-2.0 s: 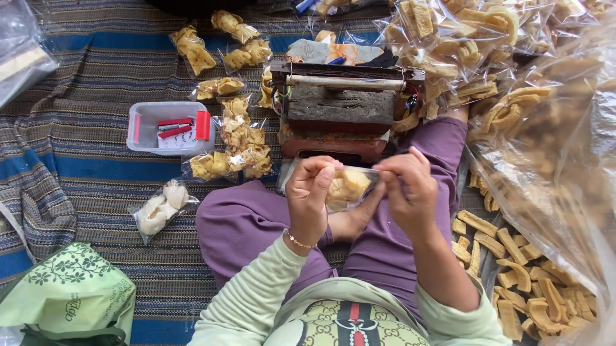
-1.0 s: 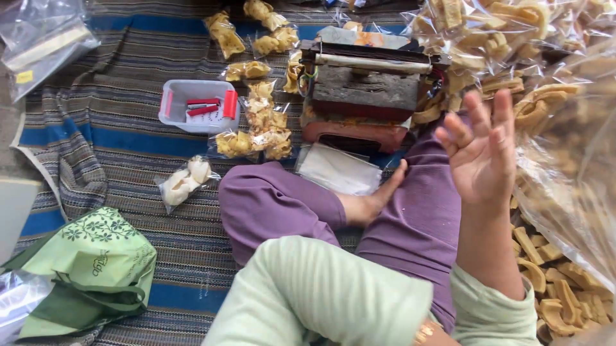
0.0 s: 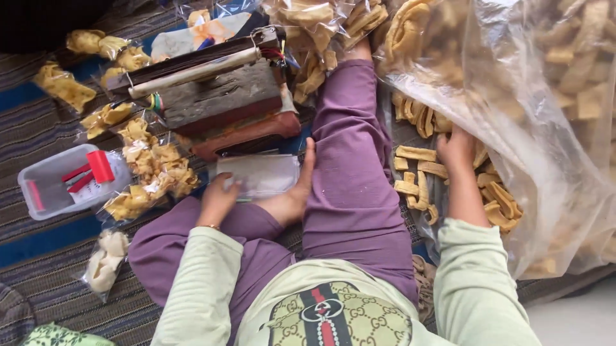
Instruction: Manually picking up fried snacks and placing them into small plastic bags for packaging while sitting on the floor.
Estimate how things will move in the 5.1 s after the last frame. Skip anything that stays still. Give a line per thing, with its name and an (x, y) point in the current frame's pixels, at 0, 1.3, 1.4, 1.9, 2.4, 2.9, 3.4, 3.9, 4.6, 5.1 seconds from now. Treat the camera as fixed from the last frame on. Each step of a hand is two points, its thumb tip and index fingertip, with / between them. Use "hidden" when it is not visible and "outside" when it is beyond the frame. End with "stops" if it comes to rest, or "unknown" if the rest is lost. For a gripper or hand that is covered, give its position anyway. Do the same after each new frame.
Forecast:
large clear plastic sack of snacks: (525, 115) (525, 115) (525, 115) (494, 107) (493, 112) (489, 100) stops
heap of loose fried snacks: (452, 178) (440, 148) (439, 148) (387, 145) (397, 157) (431, 161) (447, 163) (426, 168) (432, 147) (436, 163)
right hand: (441, 137)/(451, 123) (372, 103)/(379, 81) (368, 91)/(376, 73) (373, 65)/(378, 69) (383, 83)/(389, 82) (407, 140)/(422, 131) (372, 97)/(384, 88) (402, 140)/(413, 131) (377, 101)/(383, 79) (400, 112)/(401, 112)

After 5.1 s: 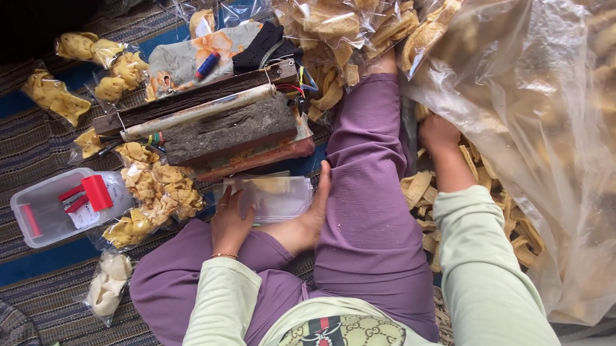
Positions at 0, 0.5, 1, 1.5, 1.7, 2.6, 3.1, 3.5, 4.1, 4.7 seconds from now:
large clear plastic sack of snacks: (539, 139) (539, 139) (539, 139) (557, 129) (557, 133) (586, 156) outside stops
sealed packet of curved snacks: (426, 37) (426, 37) (426, 37) (426, 37) (426, 37) (442, 49) hidden hidden hidden hidden
heap of loose fried snacks: (472, 197) (468, 195) (462, 199) (482, 194) (483, 197) (442, 191) (484, 196) (486, 215) (481, 223) (481, 223)
small clear plastic bag: hidden hidden hidden hidden hidden hidden (266, 188) (268, 198) (315, 254) (269, 289)
left hand: (253, 209)/(241, 192) (254, 208)/(242, 192) (253, 209)/(242, 194) (252, 208)/(240, 193) (254, 208)/(242, 192) (253, 207)/(240, 191) (254, 201)/(231, 183) (244, 202)/(245, 188) (323, 280)/(324, 247) (267, 280)/(255, 257)
right hand: (430, 123)/(430, 121) (411, 123)/(417, 100) (426, 140)/(427, 122) (429, 101)/(432, 89) (429, 102)/(430, 93) (461, 28)/(459, 36) (407, 201)/(405, 176) (439, 225)/(442, 198) (418, 310)/(420, 307) (471, 215)/(467, 206)

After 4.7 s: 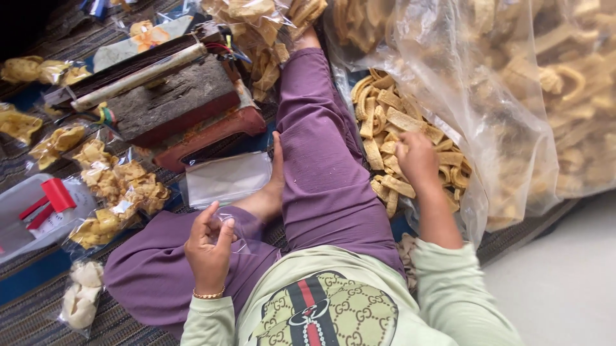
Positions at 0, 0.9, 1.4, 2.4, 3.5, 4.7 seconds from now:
small clear plastic bag: (236, 231) (232, 241) (239, 243) (264, 217) (264, 219) (256, 215)
handful of curved fried snacks: hidden (390, 109) (366, 101) (268, 213) (267, 235) (246, 225)
single fried snack strip: hidden hidden hidden hidden (404, 109) (261, 202)
left hand: (232, 224)/(217, 203) (203, 242)/(206, 236) (217, 240)/(226, 240) (267, 226)/(261, 181) (272, 242)/(266, 195) (260, 237)/(233, 201)
right hand: (403, 143)/(399, 138) (376, 115)/(393, 107) (366, 110)/(368, 95) (273, 235)/(249, 197) (406, 126)/(415, 116) (270, 195)/(267, 183)

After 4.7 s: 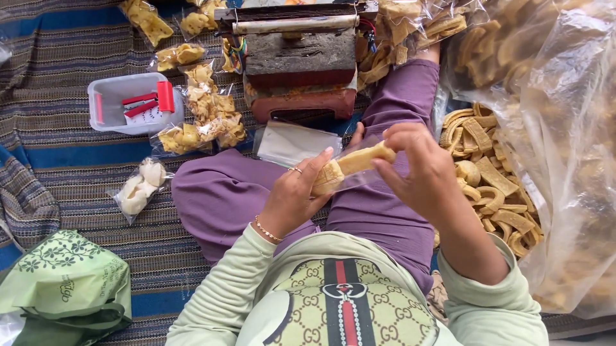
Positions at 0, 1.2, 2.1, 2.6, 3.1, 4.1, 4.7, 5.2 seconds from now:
small clear plastic bag: (348, 170) (330, 178) (321, 139) (310, 80) (309, 81) (308, 178) (342, 140) hidden
handful of curved fried snacks: (328, 177) (323, 190) (321, 139) (304, 94) (302, 95) (301, 187) (334, 147) hidden
single fried snack strip: (366, 159) (344, 183) (335, 138) (322, 83) (321, 84) (322, 179) (353, 142) hidden
left hand: (331, 194)/(331, 151) (321, 158)/(325, 152) (302, 134)/(302, 134) (281, 38)/(282, 41) (280, 39)/(282, 42) (284, 165)/(286, 111) (239, 171)/(257, 139) (286, 138)/(278, 126)
right hand: (375, 157)/(383, 143) (372, 162)/(369, 158) (348, 137)/(345, 136) (336, 32)/(336, 37) (336, 38)/(336, 40) (315, 211)/(316, 194) (360, 181)/(351, 171) (471, 172)/(477, 162)

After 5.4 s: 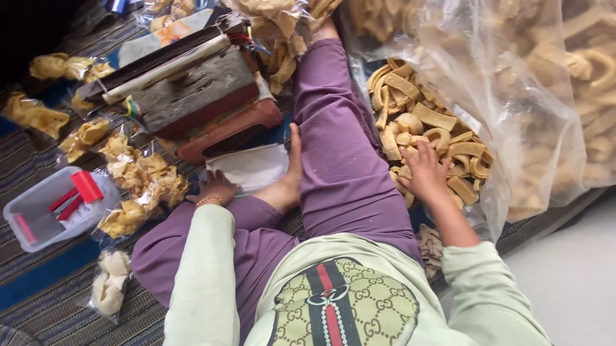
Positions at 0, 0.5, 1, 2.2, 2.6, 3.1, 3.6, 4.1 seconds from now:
small clear plastic bag: (245, 168) (235, 175) (192, 223) (279, 206) (255, 200) (262, 195) (280, 214) (298, 234)
handful of curved fried snacks: hidden hidden (418, 147) (292, 191) (283, 194) (279, 191) (283, 216) (300, 237)
left hand: (234, 184)/(219, 171) (217, 192)/(189, 172) (169, 228)/(166, 217) (286, 218)/(280, 193) (272, 205)/(260, 188) (290, 215)/(284, 185) (270, 209)/(262, 170) (304, 250)/(301, 211)
right hand: (401, 179)/(403, 150) (404, 164)/(415, 138) (412, 161)/(418, 134) (296, 212)/(282, 179) (312, 208)/(288, 176) (293, 203)/(275, 168) (274, 258)/(259, 207) (296, 200)/(281, 189)

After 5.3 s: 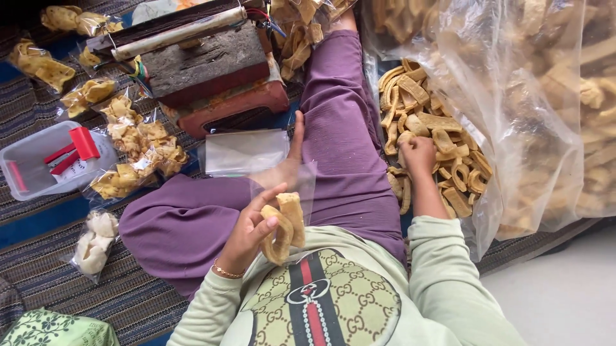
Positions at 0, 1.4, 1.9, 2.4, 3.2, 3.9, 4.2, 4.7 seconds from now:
small clear plastic bag: (287, 213) (287, 182) (300, 195) (291, 205) (282, 199) (213, 93) (214, 90) (212, 102)
handful of curved fried snacks: (283, 228) (281, 191) (294, 201) (288, 208) (282, 202) (219, 104) (220, 101) (215, 112)
left hand: (276, 220)/(283, 184) (295, 213)/(271, 159) (309, 226)/(284, 163) (273, 208)/(268, 189) (255, 199)/(255, 188) (166, 58)/(168, 61) (166, 58)/(168, 60) (164, 71)/(165, 70)
right hand: (401, 144)/(407, 146) (400, 136)/(410, 119) (340, 180)/(310, 151) (320, 187)/(307, 191) (313, 186)/(310, 186) (221, 37)/(224, 41) (223, 37)/(224, 42) (226, 49)/(226, 53)

